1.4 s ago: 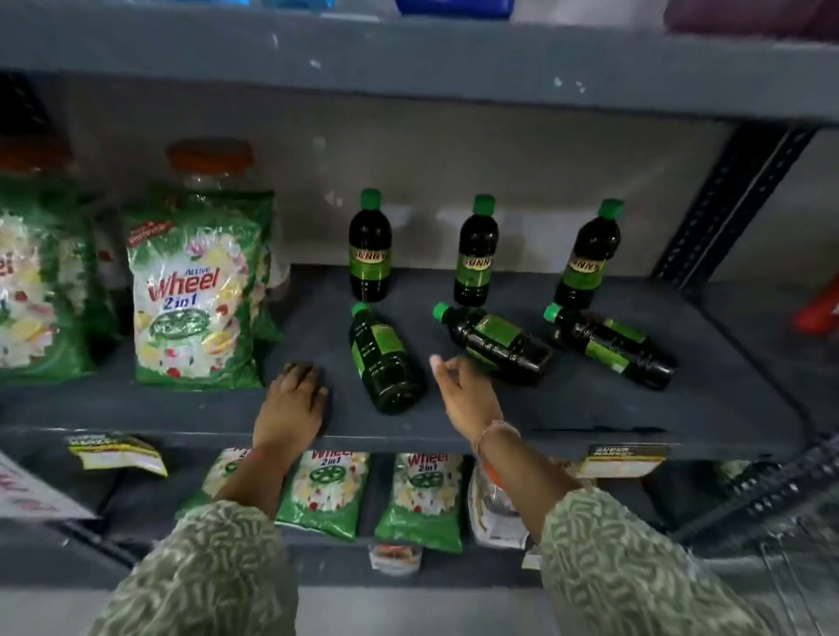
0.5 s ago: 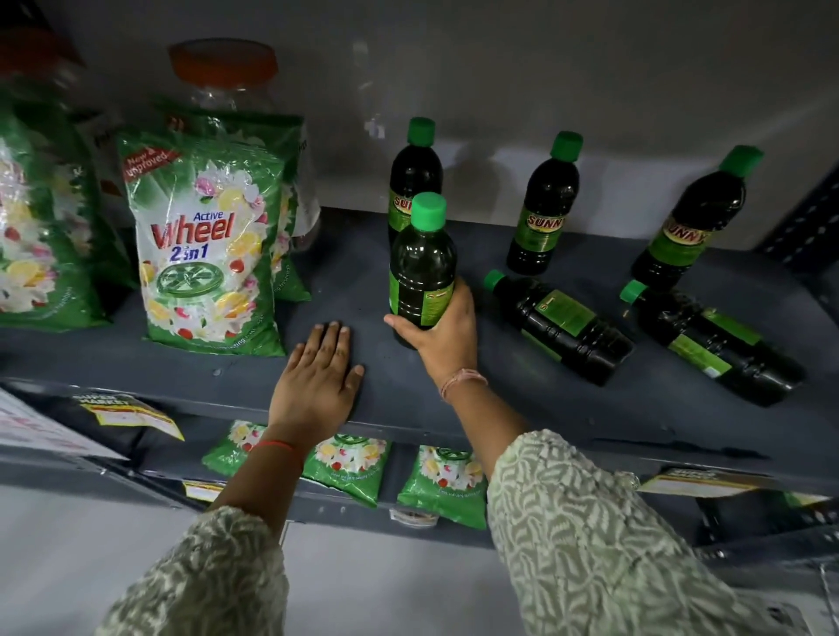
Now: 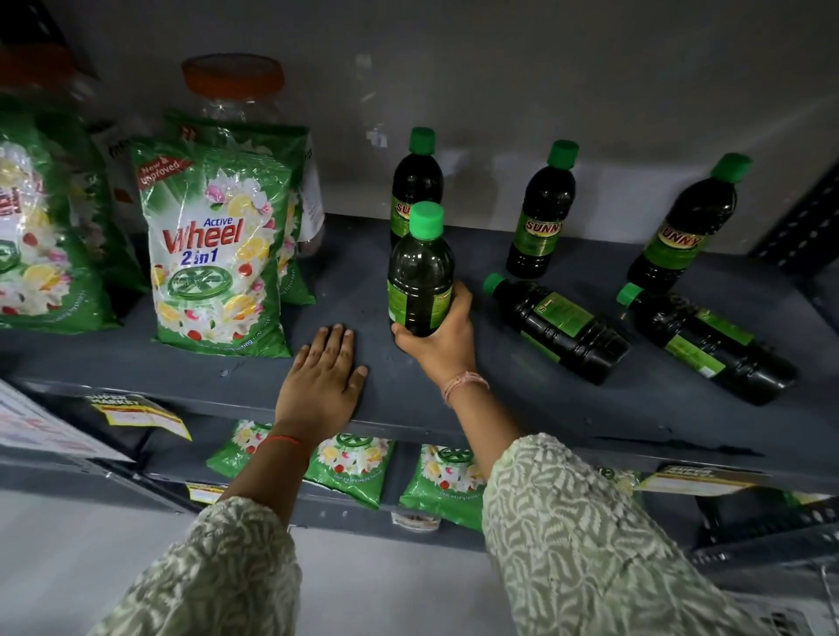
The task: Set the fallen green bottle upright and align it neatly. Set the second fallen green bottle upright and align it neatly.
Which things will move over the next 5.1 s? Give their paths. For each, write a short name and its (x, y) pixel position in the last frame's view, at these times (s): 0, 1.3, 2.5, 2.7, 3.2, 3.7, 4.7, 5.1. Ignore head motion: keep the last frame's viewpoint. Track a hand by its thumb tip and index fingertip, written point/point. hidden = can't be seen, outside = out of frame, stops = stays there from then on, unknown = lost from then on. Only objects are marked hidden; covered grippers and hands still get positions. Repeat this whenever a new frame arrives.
dark green Sunny bottle: (421, 273) (433, 269) (440, 349) stops
dark green Sunny bottle: (557, 327) (557, 327) (557, 327) (549, 319) (550, 279) (551, 279) (539, 284) (541, 282)
left hand: (363, 368)/(347, 324) (363, 368)/(347, 325) (363, 364)/(353, 327) (379, 360)/(365, 326) stops
right hand: (393, 329)/(441, 284) (398, 340)/(448, 294) (456, 405)/(519, 337) (532, 351)/(582, 293) (500, 313)/(572, 302) (501, 332)/(560, 303) (529, 349)/(546, 315) (513, 355)/(581, 296)

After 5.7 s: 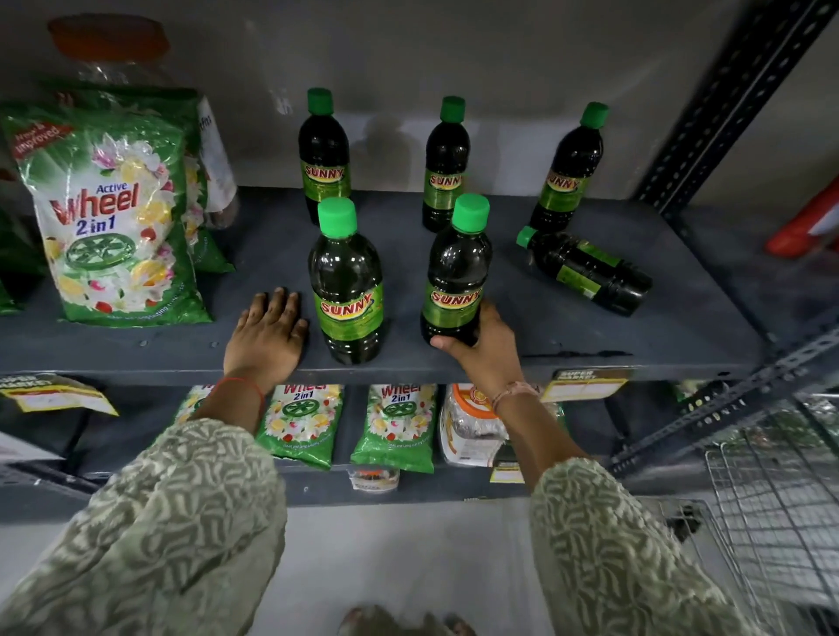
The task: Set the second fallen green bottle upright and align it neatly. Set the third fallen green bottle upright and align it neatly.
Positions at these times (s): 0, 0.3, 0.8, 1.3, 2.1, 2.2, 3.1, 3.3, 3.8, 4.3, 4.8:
dark green Sunny bottle: (586, 270) (586, 270) (578, 265) (553, 242) (544, 234) (544, 233) (539, 234) (538, 232) (533, 235) (534, 234) (553, 290)
left hand: (301, 318)/(292, 289) (303, 325)/(298, 294) stops
right hand: (433, 338)/(460, 305) (433, 352)/(461, 315) (548, 279)/(595, 227) (531, 261)/(583, 241) (493, 278)/(576, 245) (497, 287)/(554, 252) (520, 298)/(540, 267) (497, 294)/(555, 250) (501, 299)/(531, 272) (501, 293)/(539, 266) (511, 348)/(546, 328)

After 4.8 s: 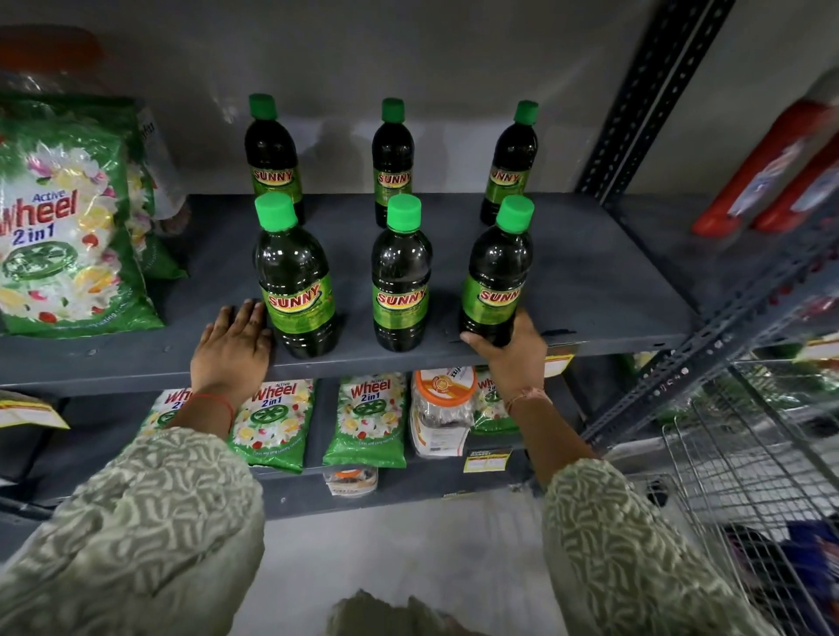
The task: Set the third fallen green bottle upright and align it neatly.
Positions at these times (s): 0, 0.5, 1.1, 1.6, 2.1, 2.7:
dark green Sunny bottle: (294, 279) (294, 279) (294, 279) (294, 279) (295, 284) (256, 282)
dark green Sunny bottle: (401, 277) (401, 277) (411, 277) (416, 275) (423, 275) (423, 276)
dark green Sunny bottle: (497, 275) (494, 273) (573, 274) (583, 274) stops
left hand: (262, 328)/(257, 300) (428, 376)/(371, 333) (434, 341)/(394, 320) (430, 350)/(382, 319) (331, 349)/(291, 325) (301, 350)/(257, 326)
right hand: (462, 333)/(495, 313) (458, 336)/(504, 301) (534, 332)/(570, 308) (545, 335)/(604, 313) (399, 345)/(434, 302) (400, 345)/(435, 308)

